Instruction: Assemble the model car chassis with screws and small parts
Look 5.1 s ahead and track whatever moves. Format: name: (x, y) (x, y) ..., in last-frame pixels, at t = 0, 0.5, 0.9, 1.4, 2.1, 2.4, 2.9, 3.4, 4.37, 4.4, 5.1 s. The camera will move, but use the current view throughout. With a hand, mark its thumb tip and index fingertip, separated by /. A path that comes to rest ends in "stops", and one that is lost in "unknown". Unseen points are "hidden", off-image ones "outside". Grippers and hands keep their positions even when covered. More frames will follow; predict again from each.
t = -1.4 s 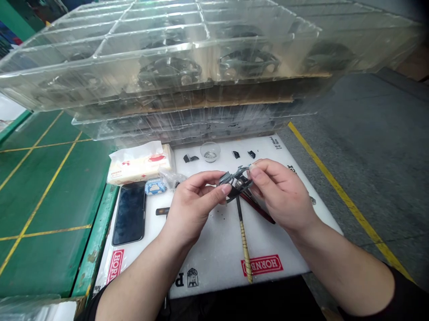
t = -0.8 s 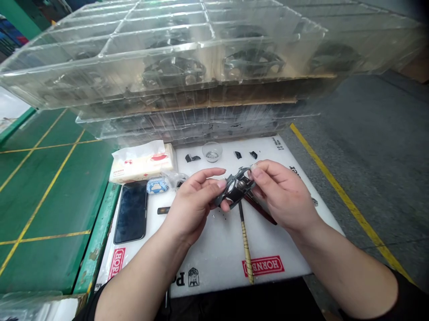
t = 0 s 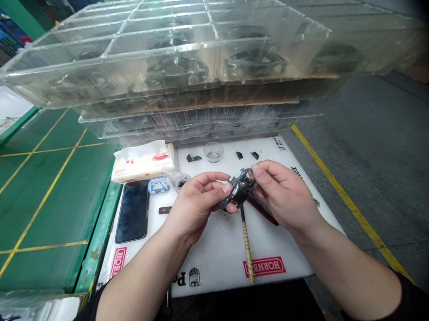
dark gray model car body shell: (239, 188) (238, 187) (239, 187) (239, 185) (237, 185) (235, 190) (238, 187) (238, 181) (238, 183) (238, 183) (235, 179)
left hand: (238, 186)/(229, 180) (242, 192)/(232, 182) (247, 196)/(234, 184) (246, 203)/(234, 178) (231, 180)/(227, 172) (231, 182)/(227, 175) (235, 185)/(229, 175) (240, 191)/(231, 174) (235, 182)/(230, 174) (232, 179)/(230, 174) (239, 194)/(226, 165)
right hand: (251, 168)/(251, 182) (238, 177)/(239, 181) (236, 180)/(242, 182) (250, 166)/(248, 179) (248, 167)/(247, 184) (249, 170)/(246, 185) (253, 167)/(251, 182) (255, 165)/(253, 183) stops

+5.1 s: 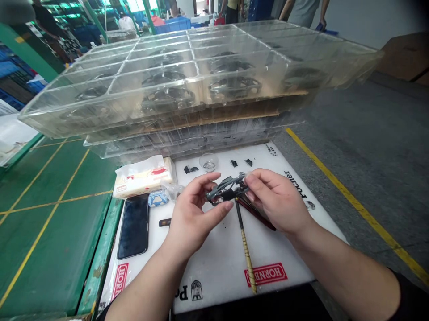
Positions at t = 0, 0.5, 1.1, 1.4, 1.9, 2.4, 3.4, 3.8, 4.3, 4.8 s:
dark gray model car body shell: (228, 189) (228, 194) (232, 219) (231, 218) (232, 229) (227, 206) (228, 192) (232, 197) stops
left hand: (232, 202)/(219, 176) (233, 211)/(222, 182) (234, 241)/(231, 203) (232, 240)/(231, 203) (234, 260)/(235, 216) (229, 232)/(224, 193) (229, 207)/(224, 185) (234, 220)/(224, 201) (232, 211)/(220, 199) (226, 194)/(221, 187)
right hand: (243, 174)/(248, 193) (252, 185)/(244, 189) (229, 245)/(242, 220) (228, 241)/(242, 219) (232, 252)/(253, 235) (237, 234)/(241, 205) (244, 184)/(243, 193) (244, 207)/(239, 206) (240, 205)/(235, 203) (242, 181)/(238, 189)

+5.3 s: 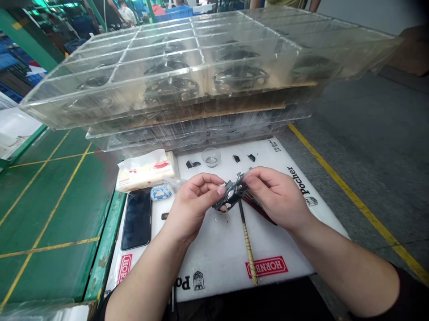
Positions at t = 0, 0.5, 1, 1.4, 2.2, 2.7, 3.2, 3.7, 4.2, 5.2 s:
dark gray model car body shell: (231, 193) (233, 192) (238, 186) (235, 186) (235, 187) (234, 187) (233, 190) (232, 191) (235, 186) (235, 186)
left hand: (229, 187)/(223, 184) (225, 182)/(226, 183) (238, 198)/(232, 182) (233, 195)/(230, 181) (231, 191)/(230, 181) (231, 191)/(228, 182) (226, 185)/(225, 179) (227, 186)/(223, 179) (235, 195)/(231, 181) (235, 193)/(234, 184)

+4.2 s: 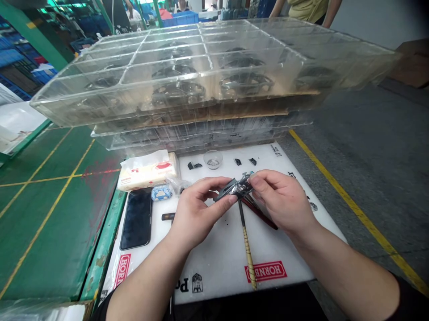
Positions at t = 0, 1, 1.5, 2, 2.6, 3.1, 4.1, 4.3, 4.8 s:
left hand: (237, 197)/(233, 183) (237, 195)/(236, 186) (236, 195)/(236, 187) (236, 194)/(233, 186) (227, 185)/(227, 180) (238, 200)/(234, 185) (226, 185)/(227, 179) (229, 189)/(227, 178) (237, 202)/(234, 181)
right hand: (248, 174)/(249, 190) (247, 175)/(248, 192) (247, 176)/(250, 192) (247, 175)/(249, 192) (246, 177)/(248, 193) (250, 175)/(253, 191) (246, 177)/(247, 193) (246, 176)/(246, 190) (242, 181)/(233, 173)

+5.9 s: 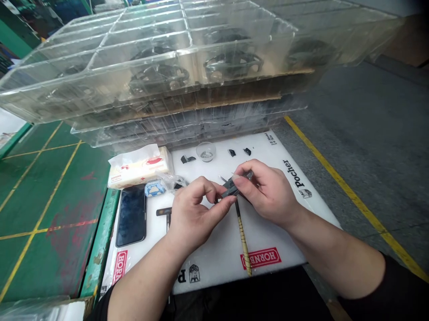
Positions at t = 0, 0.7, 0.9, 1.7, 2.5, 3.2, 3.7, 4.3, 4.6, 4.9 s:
dark gray model car body shell: (234, 185) (233, 181) (234, 181) (224, 184) (230, 195) (217, 176) (199, 167) (194, 169) (191, 164) (189, 163)
small file with dark red handle: (224, 180) (224, 180) (224, 180) (224, 180) (224, 180) (224, 180) (246, 198) (240, 167) (232, 172) (229, 174)
left hand: (233, 197)/(208, 205) (234, 198)/(224, 168) (233, 196)/(224, 170) (231, 198)/(222, 167) (223, 208)/(240, 181) (224, 192)/(225, 171) (207, 178)/(203, 154) (205, 188)/(194, 151) (206, 185)/(187, 148) (205, 182)/(184, 146)
right hand: (229, 176)/(235, 179) (247, 162)/(248, 182) (249, 160)/(249, 181) (237, 171)/(225, 164) (236, 164)/(221, 159) (240, 158)/(229, 155) (246, 198)/(255, 202) (239, 174)/(242, 178) (232, 177)/(218, 163) (231, 180)/(214, 163)

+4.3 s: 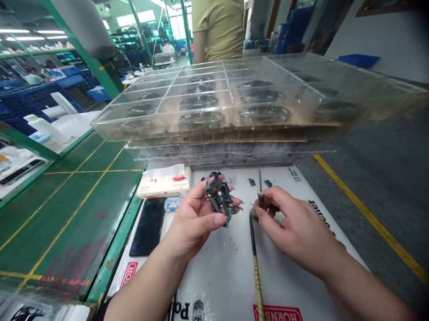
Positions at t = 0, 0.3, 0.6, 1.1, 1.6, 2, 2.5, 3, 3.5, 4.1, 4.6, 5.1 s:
dark gray model car body shell: (219, 197) (216, 191) (214, 189) (213, 190) (213, 193) (214, 195) (215, 195) (213, 197) (213, 197) (213, 197) (203, 180) (229, 198)
small file with dark red handle: (261, 201) (255, 207) (252, 208) (252, 210) (255, 211) (259, 210) (260, 212) (261, 213) (260, 212) (257, 209) (259, 211) (267, 248)
left hand: (229, 218)/(220, 180) (229, 215)/(214, 175) (227, 211)/(211, 173) (228, 208)/(209, 177) (226, 208)/(211, 179) (226, 208)/(214, 179) (223, 207)/(215, 179) (221, 210)/(214, 179) (220, 212)/(214, 180) (222, 212)/(215, 180) (216, 195)/(202, 168) (239, 221)/(229, 187)
right hand: (259, 208)/(262, 212) (253, 211)/(241, 195) (252, 213)/(239, 196) (254, 217)/(240, 198) (255, 220)/(245, 200) (262, 223)/(256, 199) (263, 223)/(255, 206) (261, 220)/(252, 204) (260, 220)/(252, 204) (256, 218)/(246, 202) (255, 208)/(255, 215) (257, 225)/(270, 240)

